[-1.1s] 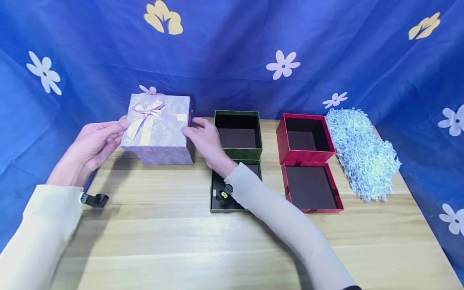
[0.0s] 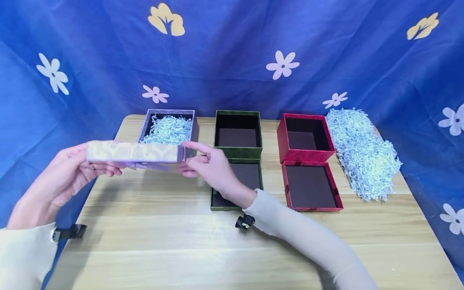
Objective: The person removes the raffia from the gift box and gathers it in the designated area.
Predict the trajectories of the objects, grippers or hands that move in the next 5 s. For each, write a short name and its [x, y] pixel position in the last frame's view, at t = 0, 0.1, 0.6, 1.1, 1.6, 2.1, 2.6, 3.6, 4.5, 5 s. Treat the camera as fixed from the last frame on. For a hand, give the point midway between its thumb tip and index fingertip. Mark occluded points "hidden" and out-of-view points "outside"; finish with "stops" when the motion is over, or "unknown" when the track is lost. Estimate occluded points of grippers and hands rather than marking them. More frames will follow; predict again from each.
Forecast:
purple gift box lid with bow: [136, 154] [136, 163] [156, 180] [160, 187] stops
clump of light blue raffia: [168, 130] [168, 130] [168, 130] [168, 130] [168, 130] [168, 130] [163, 131] [162, 130] [171, 119] [199, 116]
left hand: [95, 150] [96, 152] [111, 179] [118, 185] [115, 175] [124, 146] [134, 137] [139, 135] [129, 135] [133, 125]
right hand: [170, 153] [170, 156] [167, 182] [170, 189] [166, 172] [146, 123] [135, 125] [141, 129] [153, 102] [184, 93]

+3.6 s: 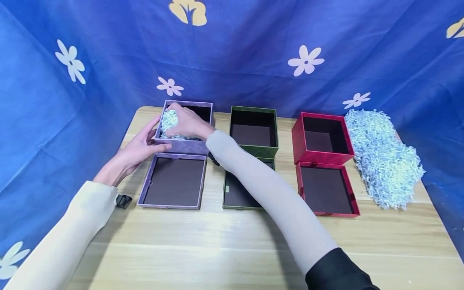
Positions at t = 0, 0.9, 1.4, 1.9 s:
clump of light blue raffia: [175, 124] [186, 113] [215, 112] hidden
left hand: [152, 129] [143, 128] [147, 119] unknown
right hand: [154, 122] [168, 95] [201, 87] unknown

